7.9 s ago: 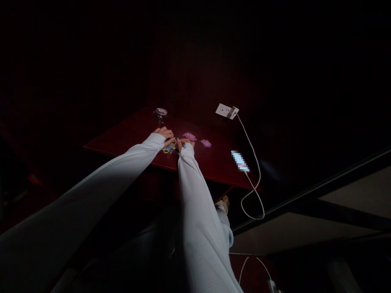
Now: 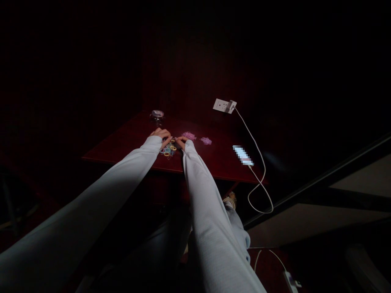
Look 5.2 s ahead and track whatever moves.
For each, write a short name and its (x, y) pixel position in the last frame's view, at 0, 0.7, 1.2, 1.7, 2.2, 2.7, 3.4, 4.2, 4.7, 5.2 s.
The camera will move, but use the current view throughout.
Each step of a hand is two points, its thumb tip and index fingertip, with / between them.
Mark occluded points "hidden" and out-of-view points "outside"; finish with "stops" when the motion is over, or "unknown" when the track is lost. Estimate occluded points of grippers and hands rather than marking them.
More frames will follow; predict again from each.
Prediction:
left hand: (171, 138)/(170, 141) (170, 138)/(169, 142) (168, 136)/(167, 140) (171, 138)/(172, 140) (171, 136)/(171, 138) (171, 136)/(170, 139) (171, 136)/(170, 139) (166, 131)/(166, 135) stops

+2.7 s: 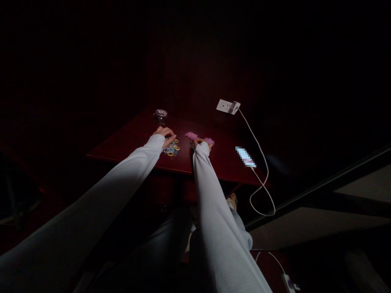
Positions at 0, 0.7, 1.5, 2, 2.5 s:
right hand: (197, 139)/(196, 142) (198, 141)/(195, 143) (180, 142)/(180, 141) (174, 145)/(176, 146) (172, 145)/(177, 149)

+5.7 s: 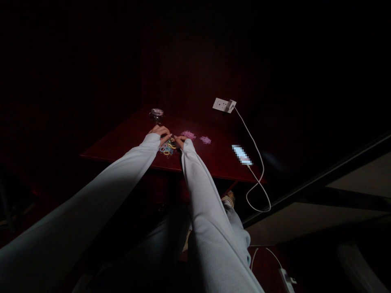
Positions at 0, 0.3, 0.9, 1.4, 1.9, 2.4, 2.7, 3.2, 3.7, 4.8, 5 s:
small purple rubber band: (173, 136) (173, 136) (173, 134) (172, 133) (173, 136) (182, 137) hidden hidden hidden hidden hidden
left hand: (170, 134)/(169, 138) (170, 135)/(168, 139) (163, 130)/(162, 134) (158, 128)/(159, 132) (163, 132)/(164, 136) (170, 134)/(167, 138) stops

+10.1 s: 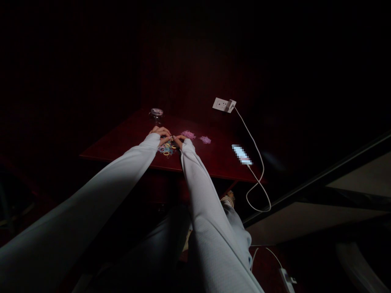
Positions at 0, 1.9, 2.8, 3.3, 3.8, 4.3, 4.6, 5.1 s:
left hand: (172, 137)/(169, 140) (168, 135)/(166, 138) (164, 131)/(164, 135) (162, 130)/(162, 134) (169, 136)/(167, 140) (167, 133)/(167, 138) stops
right hand: (171, 135)/(173, 140) (173, 132)/(174, 139) (181, 130)/(179, 137) (183, 133)/(181, 137) (172, 132)/(174, 139) (194, 137)/(192, 140) (191, 138)/(191, 142) (195, 138)/(194, 141)

